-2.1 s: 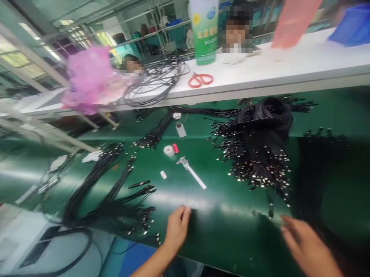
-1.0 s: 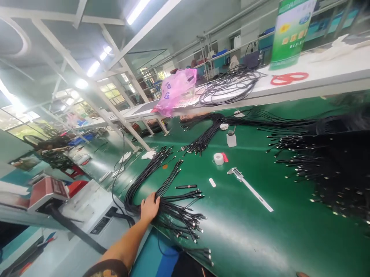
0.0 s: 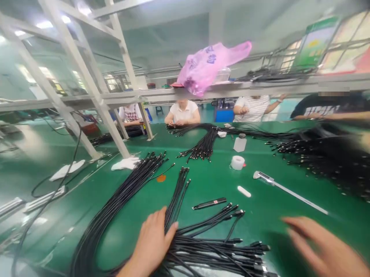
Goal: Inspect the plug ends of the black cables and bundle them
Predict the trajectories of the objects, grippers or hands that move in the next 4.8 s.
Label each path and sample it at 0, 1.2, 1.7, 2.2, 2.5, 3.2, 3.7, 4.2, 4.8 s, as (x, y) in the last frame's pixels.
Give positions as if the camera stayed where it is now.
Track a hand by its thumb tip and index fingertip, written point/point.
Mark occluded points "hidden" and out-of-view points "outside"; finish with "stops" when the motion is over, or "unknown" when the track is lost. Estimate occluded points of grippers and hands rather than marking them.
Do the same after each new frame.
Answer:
small bunch of black cables: (180, 190) (221, 195) (206, 179) (203, 172) (213, 183) (216, 192) (215, 191) (216, 192) (214, 189)
black utility knife: (209, 203) (252, 185) (258, 191) (264, 198) (269, 204) (240, 205) (241, 205) (241, 205) (244, 206)
large bunch of black cables: (208, 248) (208, 248) (207, 255) (209, 246) (220, 247) stops
left hand: (175, 223)/(168, 209) (225, 211)/(218, 207) (214, 188)/(210, 185) (212, 185)/(207, 182) (222, 199)/(217, 196) (226, 205)/(226, 206) (228, 207)/(221, 205) (227, 206)/(221, 202) (218, 196)/(219, 194)
right hand: (266, 226)/(261, 215) (242, 176)/(244, 180) outside (272, 255)/(272, 255) (246, 201)/(248, 201) (225, 204)/(221, 202) (225, 206)/(222, 204) (226, 204)/(222, 205) (228, 201)/(230, 210)

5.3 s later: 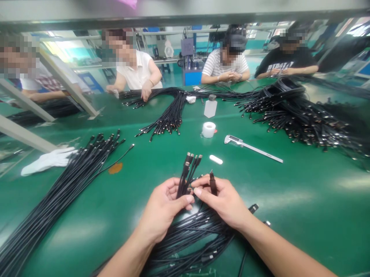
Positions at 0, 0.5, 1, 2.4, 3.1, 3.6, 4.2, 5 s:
small bunch of black cables: (186, 178) (188, 180) (185, 181) (190, 182) (188, 180) (191, 180) (193, 182) (187, 179)
black utility knife: (213, 187) (209, 190) (213, 187) (232, 176) (231, 177) (231, 175) (229, 175) (217, 184)
left hand: (197, 197)/(190, 187) (194, 195)/(194, 188) (195, 198)/(186, 186) (198, 194)/(190, 189) (195, 188)/(189, 184) (196, 190)/(191, 184) (200, 197)/(193, 191) (191, 189)/(191, 185)
right hand: (195, 190)/(193, 189) (195, 189)/(197, 195) (196, 187)/(193, 192) (210, 173)/(211, 174) (212, 174)/(205, 166) (208, 174)/(211, 178) (207, 173)/(205, 173) (196, 191)/(194, 187)

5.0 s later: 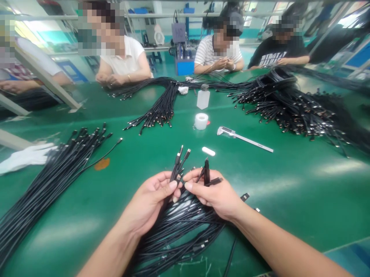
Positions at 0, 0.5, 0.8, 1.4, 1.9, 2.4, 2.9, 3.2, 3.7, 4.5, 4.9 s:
small bunch of black cables: (176, 172) (179, 179) (184, 177) (183, 176) (184, 177) (186, 178) (172, 181) (171, 183) (172, 183) (167, 180) (167, 179)
black utility knife: (207, 176) (204, 179) (210, 171) (218, 167) (217, 166) (216, 167) (212, 170) (208, 173) (204, 176) (199, 177) (210, 188)
left hand: (181, 183)/(181, 179) (190, 193)/(183, 182) (188, 187)/(186, 181) (188, 182)/(186, 188) (189, 184)/(187, 189) (191, 188)/(190, 193) (188, 190)/(181, 190) (189, 192)/(190, 180) (189, 194)/(186, 192) (181, 180)/(177, 180) (183, 181)/(179, 180)
right hand: (185, 185)/(184, 181) (182, 193)/(183, 186) (191, 175)/(191, 177) (196, 169)/(195, 166) (197, 169)/(198, 171) (195, 169)/(203, 173) (189, 181)/(201, 181) (185, 190)/(197, 191) (183, 196)/(194, 194) (197, 179)/(199, 186) (197, 187)/(185, 178)

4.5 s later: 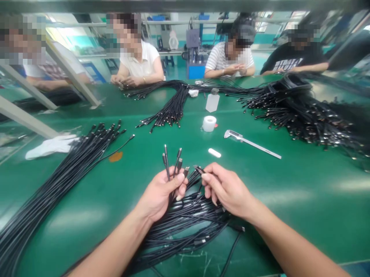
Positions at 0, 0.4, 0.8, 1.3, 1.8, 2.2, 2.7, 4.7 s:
small bunch of black cables: (174, 174) (174, 173) (175, 175) (177, 175) (177, 176) (177, 176) (176, 176) (186, 180)
black utility knife: (203, 174) (214, 183) (213, 185) (217, 187) (219, 189) (219, 188) (220, 188) (217, 184)
left hand: (187, 175)/(183, 175) (189, 176)/(185, 176) (190, 179)/(188, 179) (193, 181)/(189, 180) (195, 182)/(189, 181) (195, 183)/(190, 181) (194, 181)/(189, 181) (201, 193)/(194, 191)
right hand: (202, 175)/(203, 182) (202, 182)/(191, 173) (202, 184)/(190, 175) (202, 185)/(188, 181) (202, 185)/(188, 180) (202, 184)/(188, 179) (203, 183)/(188, 180) (199, 181)/(204, 191)

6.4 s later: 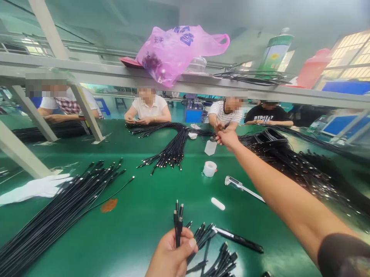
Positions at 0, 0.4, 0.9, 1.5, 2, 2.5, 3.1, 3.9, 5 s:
small bunch of black cables: (178, 229) (170, 226) (184, 231) (186, 230) (187, 232) (187, 231) (188, 230) (187, 232) (188, 233)
single black cable: (215, 136) (194, 219) (200, 248) (200, 248) (201, 248) (202, 253) (204, 258) (204, 255) (203, 254)
left hand: (196, 238)/(191, 239) (189, 229)/(193, 224) (203, 245)/(200, 231) (204, 244)/(197, 238) (208, 252)/(200, 245) (207, 249)/(199, 243) (207, 247)/(198, 241) (206, 247)/(198, 241) (209, 256)/(201, 249)
right hand: (216, 129)/(213, 134) (194, 233)/(196, 250) (198, 274)/outside (202, 272)/outside (200, 275)/(191, 273) outside outside/(192, 273) (209, 270)/(200, 274) (209, 270)/(196, 261)

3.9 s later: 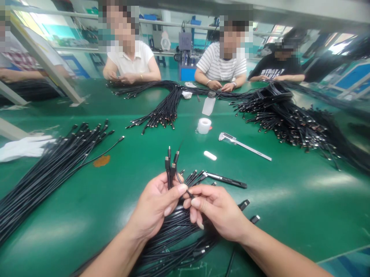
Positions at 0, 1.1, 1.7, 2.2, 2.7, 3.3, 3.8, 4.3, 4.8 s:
small bunch of black cables: (171, 175) (172, 175) (172, 176) (173, 175) (173, 174) (174, 174) (178, 178) (175, 176) (173, 175)
left hand: (188, 184)/(183, 182) (191, 190)/(185, 187) (191, 190)/(186, 188) (190, 187)/(185, 185) (188, 183)/(184, 181) (189, 185)/(186, 181) (196, 197)/(189, 180) (190, 187)/(189, 178) (188, 186)/(186, 178)
right hand: (191, 200)/(184, 204) (191, 200)/(180, 196) (192, 199)/(179, 197) (191, 198)/(178, 195) (191, 204)/(184, 210) (189, 213)/(186, 209) (189, 210)/(186, 205) (194, 202)/(188, 206) (192, 204)/(189, 199)

